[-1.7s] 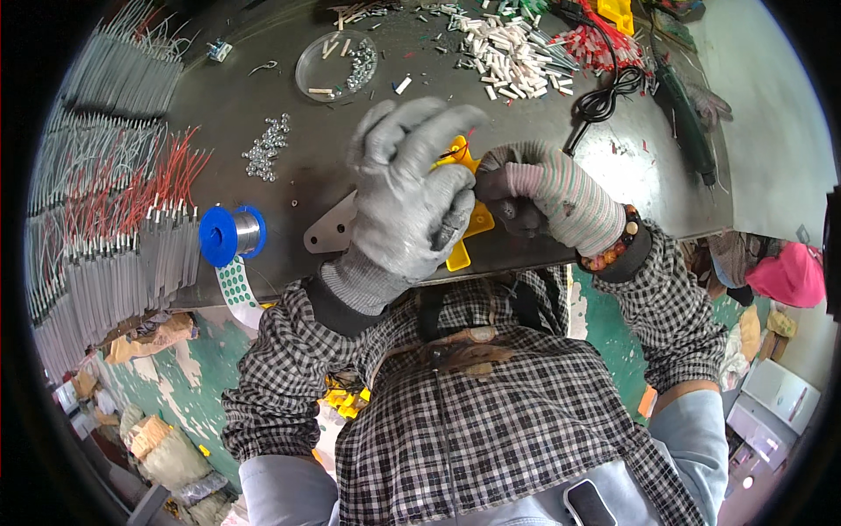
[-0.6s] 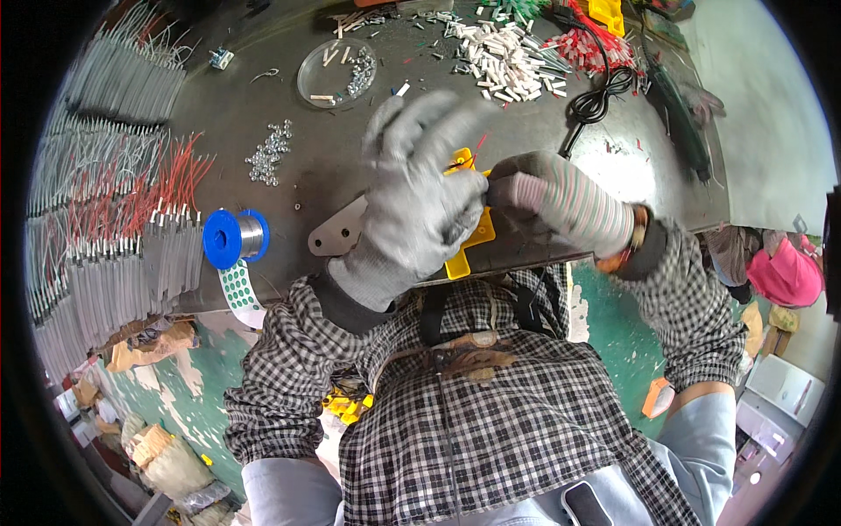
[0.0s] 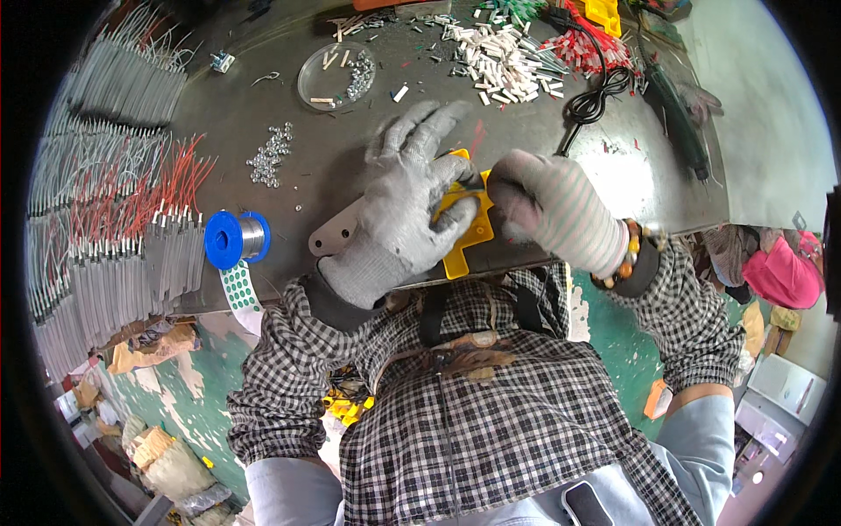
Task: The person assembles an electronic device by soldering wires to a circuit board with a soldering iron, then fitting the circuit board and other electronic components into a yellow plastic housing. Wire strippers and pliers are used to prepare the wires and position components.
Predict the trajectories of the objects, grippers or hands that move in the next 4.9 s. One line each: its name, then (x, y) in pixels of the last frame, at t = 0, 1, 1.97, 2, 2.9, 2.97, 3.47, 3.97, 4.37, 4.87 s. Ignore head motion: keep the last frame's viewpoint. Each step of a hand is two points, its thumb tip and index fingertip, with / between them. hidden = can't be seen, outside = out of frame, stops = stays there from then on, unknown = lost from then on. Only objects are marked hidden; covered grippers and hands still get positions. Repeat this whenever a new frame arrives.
yellow plastic housing with metal plate: (465, 218) (472, 216) (516, 182) (510, 179) (513, 188) (513, 187) (513, 189) (512, 189) (513, 192) (537, 189)
left hand: (461, 202)/(463, 184) (488, 154)/(483, 147) (503, 194)/(489, 149) (502, 191)/(489, 148) (481, 184)/(488, 168) (484, 182)/(490, 167) (490, 177)/(495, 175) (495, 186)/(499, 174) (494, 194)/(493, 188) (515, 200)/(516, 188)
right hand: (495, 192)/(498, 181) (599, 176)/(592, 162) (526, 172)/(521, 153) (528, 170)/(525, 152) (525, 169)/(528, 151) (525, 167)/(526, 157) (525, 167)/(525, 180) (521, 176)/(520, 171) (532, 186)/(527, 187) (615, 232)/(613, 232)

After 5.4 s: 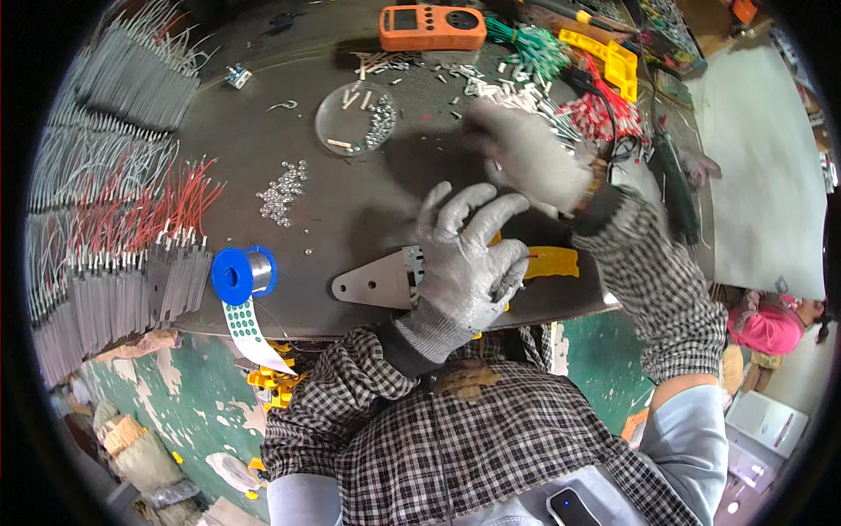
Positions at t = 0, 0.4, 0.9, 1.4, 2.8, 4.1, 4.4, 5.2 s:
yellow plastic housing with metal plate: (539, 262) (534, 263) (528, 265) (504, 288) (527, 266) (486, 273) (455, 260) (454, 265)
bundled black power cord: (620, 150) (620, 150) (620, 150) (620, 150) (631, 153) (620, 174) (620, 167) (631, 163)
white insulating sleeve: hidden (562, 248) (539, 247) hidden hidden hidden (518, 220) (518, 220)
left hand: (521, 264)/(520, 256) (520, 260)/(517, 251) (515, 257)/(513, 254) (501, 257)/(505, 246) (517, 264)/(516, 259) (493, 297)/(460, 209) (439, 308)/(406, 211) (249, 68)/(219, 75)
right hand: (477, 146)/(475, 126) (569, 253)/(567, 239) (553, 254)/(548, 240) (538, 266)/(531, 245) (605, 192)/(610, 164) (621, 170)/(625, 159) (615, 156)/(630, 134) (489, 262)/(487, 246)

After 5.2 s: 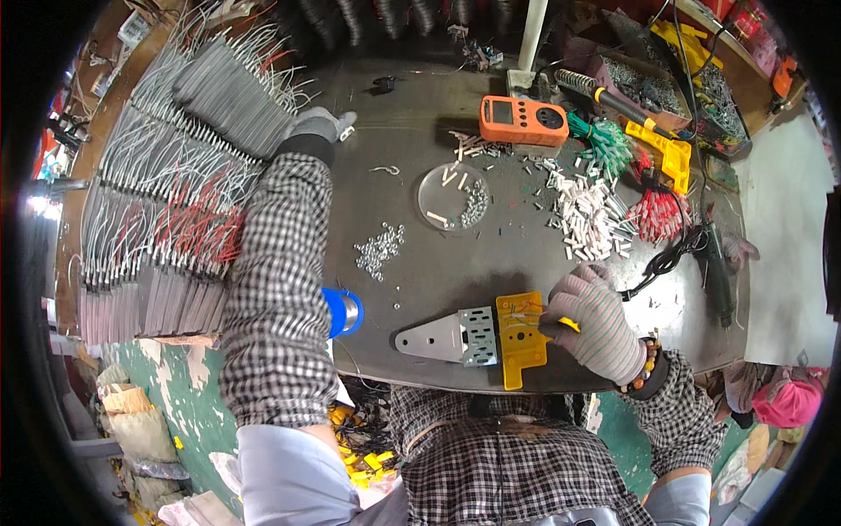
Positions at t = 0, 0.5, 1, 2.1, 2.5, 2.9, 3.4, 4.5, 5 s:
small white and metal switch component: (346, 131) (550, 265) (560, 397) (646, 368) hidden hidden hidden hidden (553, 390)
left hand: (352, 122)/(321, 120) (535, 286)/(523, 222) (508, 412)/(522, 385) (468, 326)/(453, 282) (445, 310)/(443, 275) unknown
right hand: (549, 335)/(551, 322) (535, 295)/(555, 239) (548, 398)/(560, 365) (632, 350)/(622, 340) (596, 345)/(589, 332) (597, 346)/(589, 334) (598, 342)/(589, 329) (518, 384)/(515, 361) (541, 395)/(551, 365)

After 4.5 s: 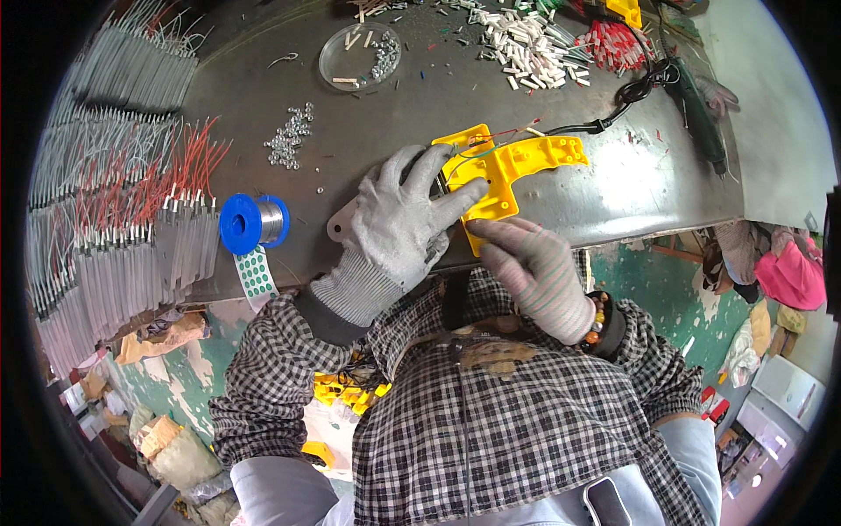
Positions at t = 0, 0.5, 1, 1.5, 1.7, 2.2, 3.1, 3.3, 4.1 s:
yellow plastic housing with metal plate: (482, 181) (483, 183) (484, 187) (477, 197) (475, 198) (474, 196) (472, 178) stops
small white and metal switch component: hidden (536, 253) (505, 203) (490, 209) (482, 207) (477, 218) (478, 207) (488, 197) (488, 197)
left hand: (439, 230)/(471, 185) (453, 218)/(462, 187) (475, 229)/(463, 169) (487, 230)/(456, 148) (486, 228)/(451, 148) (482, 225)/(447, 148) (419, 228)/(384, 176) (289, 313)/(275, 286) (247, 72)/(250, 36)
right hand: (490, 252)/(478, 225) (524, 264)/(528, 224) (519, 210)/(500, 172) (502, 212)/(476, 195) (504, 216)/(475, 191) (496, 211)/(470, 191) (493, 207)/(483, 161) (571, 145)/(561, 112) outside

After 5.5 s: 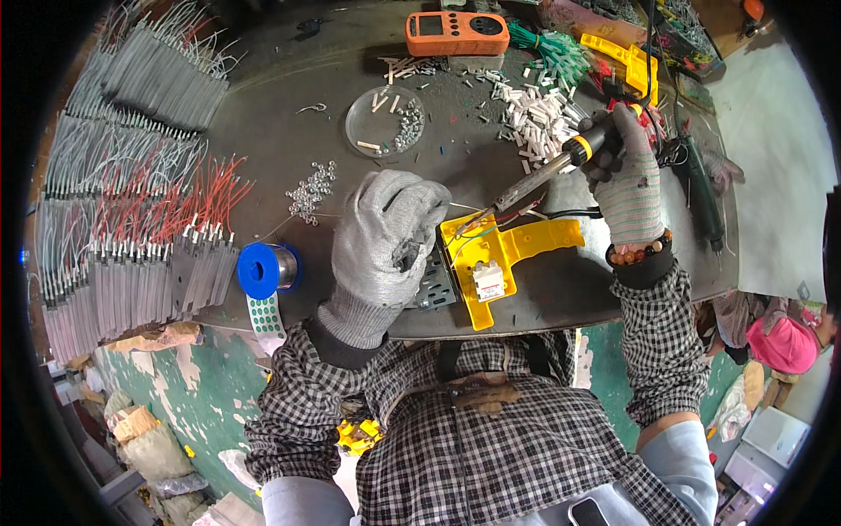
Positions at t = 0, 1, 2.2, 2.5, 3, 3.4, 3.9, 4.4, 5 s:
black and orange soldering iron: (578, 149) (637, 151) (612, 137) (597, 120) (556, 120) (555, 118) (608, 138) (569, 193) (564, 184)
left hand: (429, 213)/(435, 198) (469, 155)/(487, 141) (489, 166)/(498, 154) (467, 196)/(473, 185) (472, 210)/(477, 198) (475, 214)/(481, 204) (426, 254)/(429, 244) (446, 254)/(444, 242) (452, 256)/(452, 247)
right hand: (618, 114)/(612, 117) (678, 120)/(665, 124) (655, 109)/(639, 111) (634, 71)/(614, 73) (590, 56)/(565, 69) (582, 58)/(558, 74) (652, 95)/(619, 87) (624, 149)/(593, 154) (619, 137)/(584, 139)

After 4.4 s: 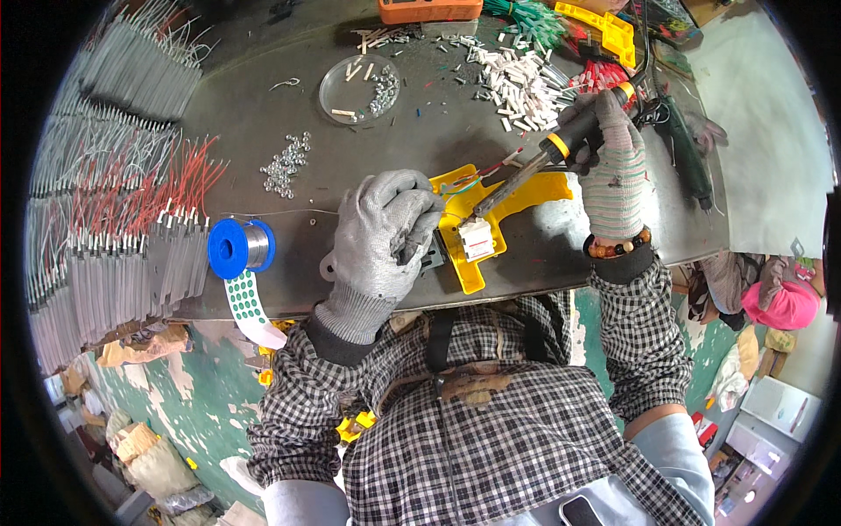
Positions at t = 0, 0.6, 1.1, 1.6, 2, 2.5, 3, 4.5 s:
solder wire on blue spool: (240, 246) (241, 246) (242, 245) (243, 245) (243, 247) (231, 231) stops
left hand: (428, 219)/(425, 205) (435, 222)/(434, 209) (438, 223)/(438, 211) (442, 227)/(440, 214) (441, 226)/(442, 216) (437, 184)/(435, 168) (442, 189)/(448, 179) (447, 205)/(449, 190)
right hand: (608, 98)/(576, 107) (602, 84)/(566, 91) (600, 81)/(564, 88) (597, 83)/(566, 89) (599, 84)/(563, 87) (595, 84)/(559, 91) (596, 85)/(563, 92) (616, 102)/(580, 101)

